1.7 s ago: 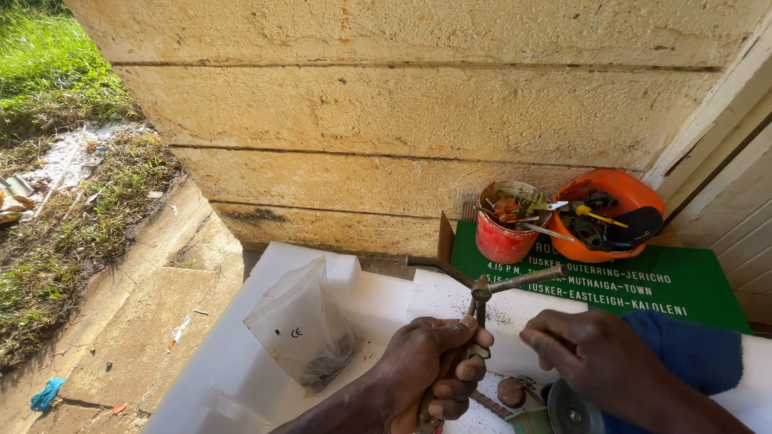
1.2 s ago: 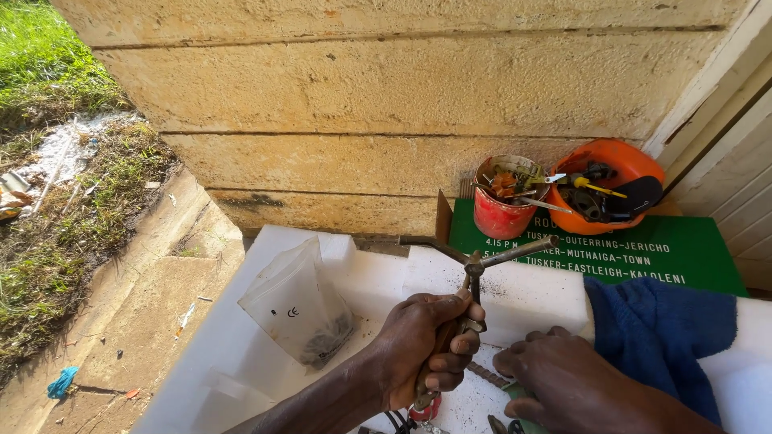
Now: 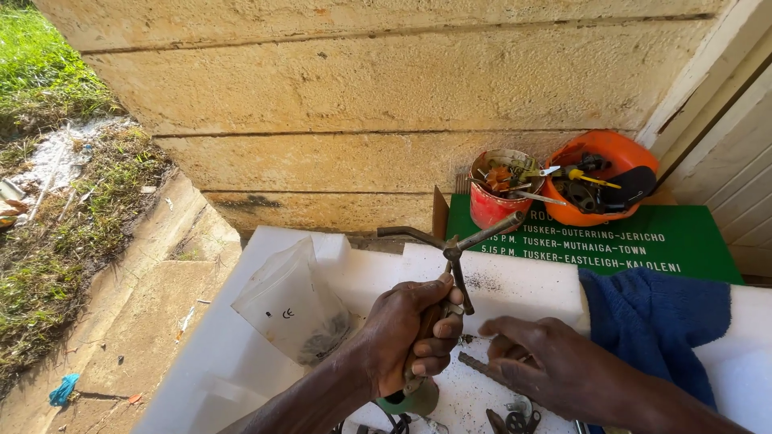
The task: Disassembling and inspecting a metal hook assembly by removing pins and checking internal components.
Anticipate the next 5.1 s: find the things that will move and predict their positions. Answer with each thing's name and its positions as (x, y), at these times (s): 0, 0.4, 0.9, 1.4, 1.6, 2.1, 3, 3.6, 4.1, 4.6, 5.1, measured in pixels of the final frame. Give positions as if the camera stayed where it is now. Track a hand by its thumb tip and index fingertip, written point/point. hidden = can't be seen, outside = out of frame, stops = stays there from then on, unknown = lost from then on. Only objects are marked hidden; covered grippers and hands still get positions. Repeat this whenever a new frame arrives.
three-armed metal hook assembly with brass handle: (451, 256) (453, 255) (452, 257) (458, 258) (445, 257) (422, 262) (436, 265) (471, 287) (459, 312) (466, 311) (479, 324)
left hand: (447, 282)/(456, 298) (449, 282)/(459, 298) (449, 278)/(457, 298) (455, 281)/(465, 303) (448, 275)/(463, 297) (431, 277)/(455, 294) (458, 284)/(482, 290) (470, 269)/(447, 300) (471, 304)/(450, 317) (440, 270)/(454, 293) (446, 337)/(445, 343)
right hand: (490, 367)/(479, 339) (517, 427)/(522, 411) unknown

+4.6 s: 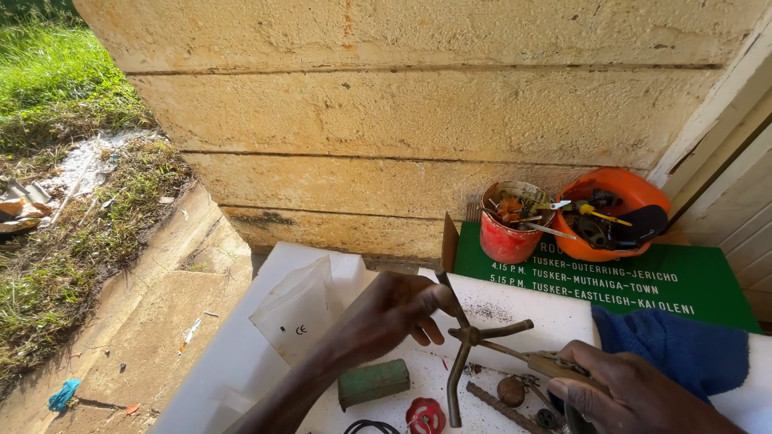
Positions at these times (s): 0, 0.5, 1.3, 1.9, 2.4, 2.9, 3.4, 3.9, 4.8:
three-armed metal hook assembly with brass handle: (473, 338) (486, 350) (485, 364) (489, 366) (491, 341) (479, 337) (459, 313) (459, 328) (449, 333)
left hand: (450, 292)/(462, 316) (452, 360)/(451, 367) (436, 370)/(463, 361) (446, 380)/(454, 381) (461, 343)/(473, 345) (480, 365)/(492, 362) (456, 330)/(471, 343) (452, 353)/(470, 357) (428, 345)/(441, 343)
right hand: (588, 412)/(562, 366) (578, 387)/(570, 393) (572, 387)/(577, 408) (574, 386)/(587, 412) (585, 363)/(581, 386) (572, 361)/(563, 378) (587, 329)/(595, 370) (558, 402)/(532, 377) (520, 392)/(530, 408)

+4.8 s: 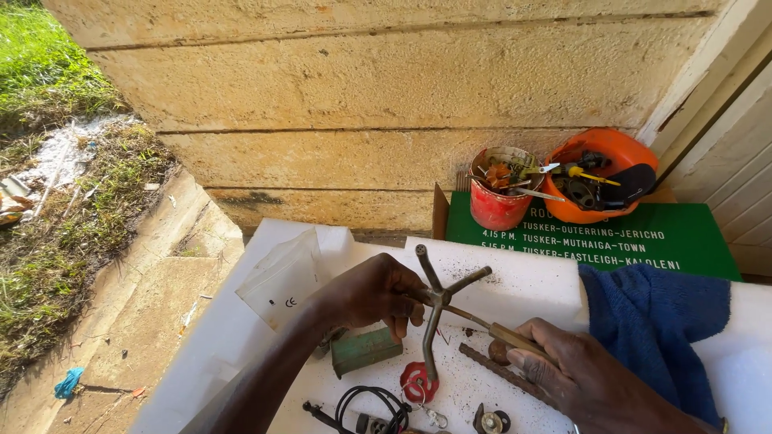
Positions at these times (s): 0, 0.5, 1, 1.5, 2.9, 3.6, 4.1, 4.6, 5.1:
three-armed metal hook assembly with brass handle: (443, 300) (429, 309) (396, 295) (361, 301) (660, 149) (677, 187) (580, 147) stops
brass valve fitting with thin stem: hidden hidden hidden hidden hidden hidden hidden (601, 406) (592, 378)
left hand: (422, 313)/(435, 311) (377, 229)/(393, 231) (352, 194)/(365, 209) (351, 196)/(357, 217) unknown
right hand: (514, 352)/(525, 367) (506, 371)/(495, 359) (467, 349)/(464, 347) (434, 344)/(436, 348) (669, 185)/(687, 208) (669, 230)/(688, 249) (678, 230)/(661, 239) (620, 416)/(617, 409) (609, 394)/(598, 383)

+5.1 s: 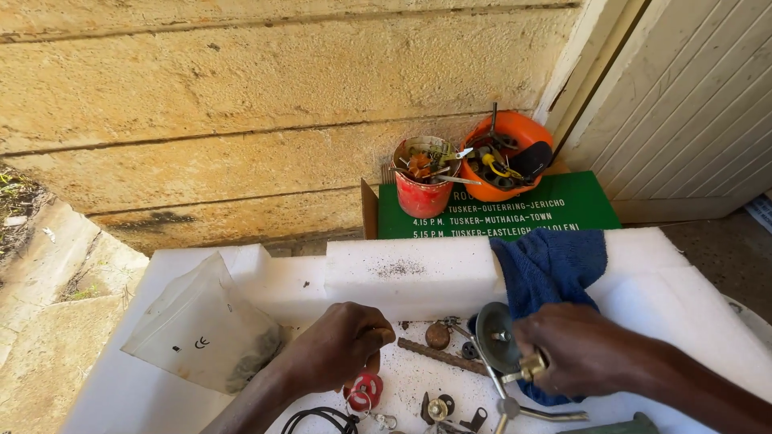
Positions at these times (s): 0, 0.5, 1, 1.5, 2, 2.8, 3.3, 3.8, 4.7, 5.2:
chrome three-armed sprinkler head: (508, 407) (445, 413) (519, 426) (494, 364) (481, 340) (480, 381) (478, 357) (478, 387) (486, 416) (486, 416)
brass valve fitting with thin stem: (531, 365) (466, 388) (466, 381) stops
shiny metal ring-shaped cup: hidden hidden outside outside outside outside outside outside (427, 368) (380, 350)
small metal nut: hidden hidden hidden hidden hidden hidden (429, 353) (416, 342) hidden hidden
left hand: (386, 331)/(370, 364) (403, 330)/(398, 350) (400, 326)/(407, 344) (416, 354)/(430, 352) (417, 338)/(423, 331) (411, 332)/(407, 341) (441, 378)/(435, 358) (430, 363)/(421, 355) (410, 322)/(395, 337) (413, 312)/(400, 329)
right hand: (547, 379)/(536, 371) (476, 391)/(464, 387) (532, 406)/(513, 397) (506, 359)/(474, 356) (495, 339)/(472, 329) (487, 371)/(471, 373) (488, 345)/(475, 349) (488, 390)/(475, 383) (426, 354)/(415, 359) outside/(420, 427)

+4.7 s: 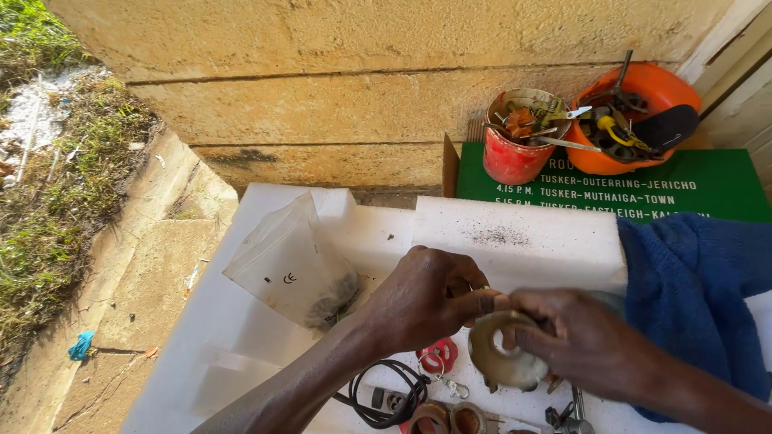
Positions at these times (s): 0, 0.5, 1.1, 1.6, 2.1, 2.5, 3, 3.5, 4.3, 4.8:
brass valve fitting with thin stem: (551, 371) (551, 371) (551, 371) (551, 371) (551, 371) (551, 371) (551, 371) (528, 381) (553, 324) (560, 314)
shiny metal ring-shaped cup: (508, 348) (460, 321) stops
brown metal pipe elbow: hidden hidden (526, 334) (494, 340) (493, 328) stops
small metal nut: hidden hidden (480, 276) (477, 272) hidden hidden hidden hidden (516, 283) (500, 279)
left hand: (501, 298)/(480, 310) (509, 288)/(487, 303) (503, 282)/(482, 299) (498, 275)/(481, 292) (501, 278)/(485, 294) (502, 276)/(487, 289) (503, 278)/(486, 292) (481, 267)/(486, 283) (517, 287)/(527, 297) (509, 290)/(507, 291)
right hand: (506, 333)/(492, 336) outside/(501, 410) (532, 364)/(559, 359) (507, 334)/(528, 357) (524, 361)/(517, 318) (561, 326)/(543, 344) (548, 345)/(565, 350) (533, 396)/(538, 379) (550, 324)/(544, 315) (538, 327)/(543, 299)

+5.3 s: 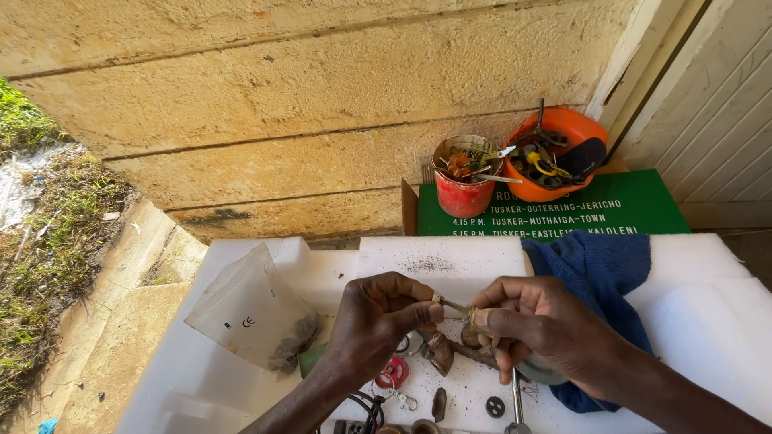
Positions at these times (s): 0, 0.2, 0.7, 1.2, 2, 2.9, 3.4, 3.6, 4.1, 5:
brass valve fitting with thin stem: (475, 317) (478, 320) (488, 316) (442, 387) stops
grey metal disc with centre bolt: (542, 366) (542, 366) (542, 366) (525, 354) (483, 316) (459, 310) (463, 307) (461, 318) (453, 312) (459, 329)
small metal nut: (437, 298) (437, 299) (432, 308) (413, 303) hidden hidden hidden hidden hidden hidden
left hand: (445, 310)/(439, 304) (444, 312)/(441, 272) (454, 318)/(443, 319) (423, 310)/(426, 310) (441, 321)/(459, 328) (422, 335)/(442, 342) (434, 309)/(413, 334) (434, 323)/(417, 350) (434, 308)/(419, 344) (449, 305)/(430, 356)
right hand: (472, 319)/(474, 324) (475, 327)/(466, 323) (481, 327)/(470, 319) (528, 330)/(490, 315) (484, 301)/(474, 310) (469, 302)/(456, 300) (467, 300)/(458, 302) (458, 309)/(450, 303) (461, 326)/(444, 303) (451, 330)/(449, 319)

